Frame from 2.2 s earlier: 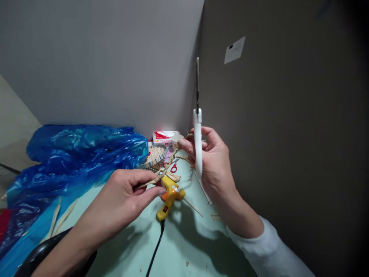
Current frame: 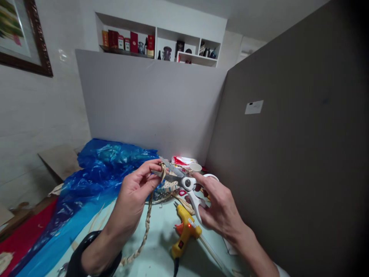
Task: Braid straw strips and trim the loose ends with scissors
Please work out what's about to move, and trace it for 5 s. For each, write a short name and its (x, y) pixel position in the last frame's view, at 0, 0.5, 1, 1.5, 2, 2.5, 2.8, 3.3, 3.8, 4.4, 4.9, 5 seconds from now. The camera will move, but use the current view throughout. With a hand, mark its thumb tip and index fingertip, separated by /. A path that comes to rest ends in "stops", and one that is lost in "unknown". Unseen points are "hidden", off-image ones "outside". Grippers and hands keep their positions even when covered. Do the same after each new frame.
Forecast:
white-handled scissors: (188, 184) (188, 183) (205, 169) (218, 164) (221, 164) (221, 163) (222, 162) (222, 162) (218, 163) (211, 166) (210, 166) (207, 169)
braided straw strip: (152, 192) (153, 201) (170, 189) (189, 205) (189, 210) (188, 204) (190, 200) (192, 203) (191, 197) (189, 195) (181, 186) (178, 184)
left hand: (165, 173)/(167, 173) (168, 177)/(174, 177) (178, 183)/(181, 194) (196, 207)/(195, 208) (192, 218)/(188, 208) (191, 213)/(188, 216) (192, 209)/(187, 220) (197, 212)/(193, 221) (192, 204)/(185, 218) (191, 198)/(185, 207) (182, 187)/(181, 189) (180, 184)/(180, 184)
right hand: (201, 200)/(190, 176) (203, 198)/(190, 184) (192, 187)/(195, 176) (201, 178)/(211, 170) (205, 175)/(214, 170) (206, 174)/(214, 170) (207, 174)/(215, 169) (204, 176)/(213, 169) (200, 180)/(209, 168) (199, 186)/(199, 174) (197, 185)/(200, 174) (195, 189)/(199, 175)

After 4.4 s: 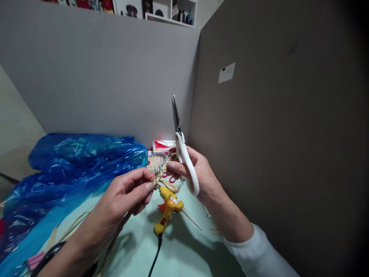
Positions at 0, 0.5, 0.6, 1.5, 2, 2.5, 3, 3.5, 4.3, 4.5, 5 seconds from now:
white-handled scissors: (180, 142) (181, 143) (179, 146) (165, 164) (164, 166) (163, 165) (190, 138) (203, 134) (200, 132) (202, 131) (197, 134)
braided straw strip: (159, 177) (149, 169) (147, 168) (133, 165) (132, 164) (134, 164) (150, 168) (166, 177) stops
left hand: (160, 179)/(155, 189) (150, 170)/(151, 172) (147, 167)/(149, 167) (130, 167)/(136, 170) (131, 168)/(137, 172) (134, 167)/(140, 159) (144, 174)/(153, 166) (163, 181)/(166, 185) (159, 188)/(155, 189) (163, 185)/(164, 179) (161, 180)/(157, 196)
right hand: (167, 165)/(171, 152) (167, 165)/(172, 153) (167, 169)/(171, 154) (176, 179)/(166, 155) (175, 177)/(163, 159) (176, 175)/(165, 164) (169, 155)/(177, 149) (178, 153)/(186, 143) (178, 159)/(184, 143) (178, 160)/(184, 143) (174, 165)/(180, 146)

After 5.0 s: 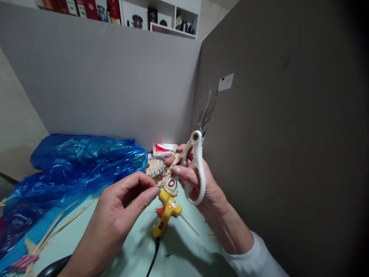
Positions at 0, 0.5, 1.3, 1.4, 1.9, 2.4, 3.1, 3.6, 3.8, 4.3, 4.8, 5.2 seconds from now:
white-handled scissors: (196, 140) (194, 143) (178, 150) (178, 149) (178, 148) (175, 149) (175, 152) (179, 148) (180, 147) (168, 170) stops
braided straw strip: (165, 180) (165, 177) (159, 177) (159, 178) (159, 187) (152, 176) (156, 177) (154, 175) (149, 171) (114, 188) (110, 196) (112, 196)
left hand: (160, 183)/(157, 198) (163, 185)/(163, 191) (152, 185)/(159, 186) (154, 182)/(155, 189) (158, 183)/(161, 203) (152, 176)/(158, 171) (156, 176)/(157, 180) (152, 175)/(151, 183) (150, 172)/(148, 180) (128, 165)/(125, 165) (125, 165)/(126, 163) (127, 167)/(131, 164)
right hand: (173, 169)/(180, 150) (169, 177)/(177, 152) (158, 181)/(171, 157) (159, 178)/(171, 158) (166, 165)/(170, 159) (163, 174)/(166, 158) (157, 180)/(173, 158) (160, 176)/(176, 154) (161, 175)/(177, 152) (173, 181)/(164, 162) (178, 180)/(164, 160) (182, 175)/(168, 160)

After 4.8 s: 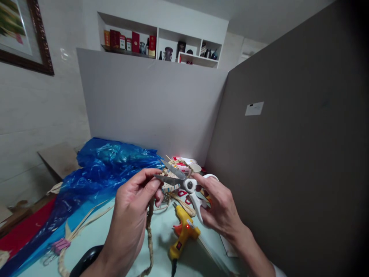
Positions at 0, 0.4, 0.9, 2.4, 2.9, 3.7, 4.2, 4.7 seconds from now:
white-handled scissors: (190, 186) (192, 186) (210, 169) (219, 164) (219, 164) (199, 171) (190, 181) (187, 185)
braided straw strip: (152, 203) (153, 204) (170, 181) (187, 193) (188, 194) (174, 184) (166, 176) (154, 173)
left hand: (165, 177)/(164, 175) (166, 180)/(169, 177) (174, 181)/(174, 177) (189, 198)/(183, 199) (192, 200)/(185, 203) (179, 186)/(176, 186) (165, 180)/(167, 177) (159, 178)/(160, 173)
right hand: (201, 199)/(191, 177) (206, 194)/(195, 177) (191, 187)/(198, 176) (203, 186)/(204, 170) (200, 190)/(203, 175) (188, 195)/(194, 179) (193, 199)/(190, 184) (211, 203)/(195, 177)

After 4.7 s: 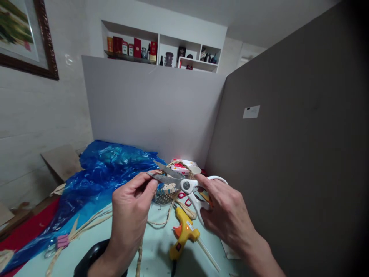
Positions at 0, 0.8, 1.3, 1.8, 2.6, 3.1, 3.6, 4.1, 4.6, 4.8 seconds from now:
white-handled scissors: (187, 186) (189, 187) (184, 188) (186, 187) (229, 165) (221, 164) (205, 169) (195, 182) (190, 186) (190, 188)
braided straw strip: (155, 174) (154, 171) (150, 172) (153, 172) (191, 200) (194, 206) (183, 197) (163, 190) (162, 194) (163, 198)
left hand: (159, 179)/(160, 173) (154, 177)/(154, 174) (151, 175)/(151, 171) (154, 176)/(154, 173) (190, 201)/(189, 206) (197, 209)/(193, 189) (189, 200)/(189, 191) (171, 176)/(173, 167) (168, 184)/(169, 164) (171, 186)/(174, 167)
right hand: (210, 203)/(194, 178) (217, 202)/(197, 181) (207, 206)/(190, 182) (208, 203)/(191, 186) (207, 178)/(212, 171) (203, 179)/(208, 173) (194, 187)/(197, 178) (191, 206)/(193, 186) (197, 201)/(191, 177) (194, 201)/(190, 179)

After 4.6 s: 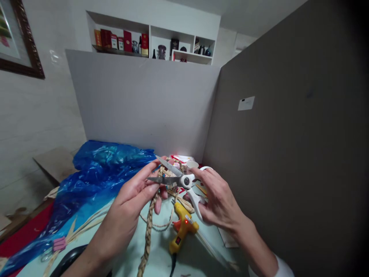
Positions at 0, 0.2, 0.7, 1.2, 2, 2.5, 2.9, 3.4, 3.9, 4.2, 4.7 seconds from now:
white-handled scissors: (187, 182) (187, 183) (186, 183) (185, 184) (213, 162) (222, 158) (228, 155) (233, 153) (233, 153) (231, 153) (222, 157)
braided straw strip: (157, 191) (158, 195) (158, 198) (159, 198) (186, 204) (194, 203) (196, 202) (197, 199) (194, 197) (195, 198) (190, 196)
left hand: (163, 180)/(164, 160) (166, 183)/(169, 163) (170, 182)/(175, 174) (172, 180)/(176, 167) (191, 197)/(187, 184) (197, 210)/(201, 229) (196, 213)/(198, 236) (197, 207)/(198, 227) (194, 211)/(191, 225) (197, 210)/(193, 223) (190, 201)/(187, 212)
right hand: (194, 195)/(187, 173) (191, 196)/(186, 175) (198, 198)/(186, 177) (202, 198)/(186, 180) (195, 178)/(198, 170) (201, 175)/(207, 166) (207, 173)/(215, 163) (211, 169)/(214, 161) (211, 172)/(217, 161) (211, 171)/(213, 158) (204, 181)/(202, 162)

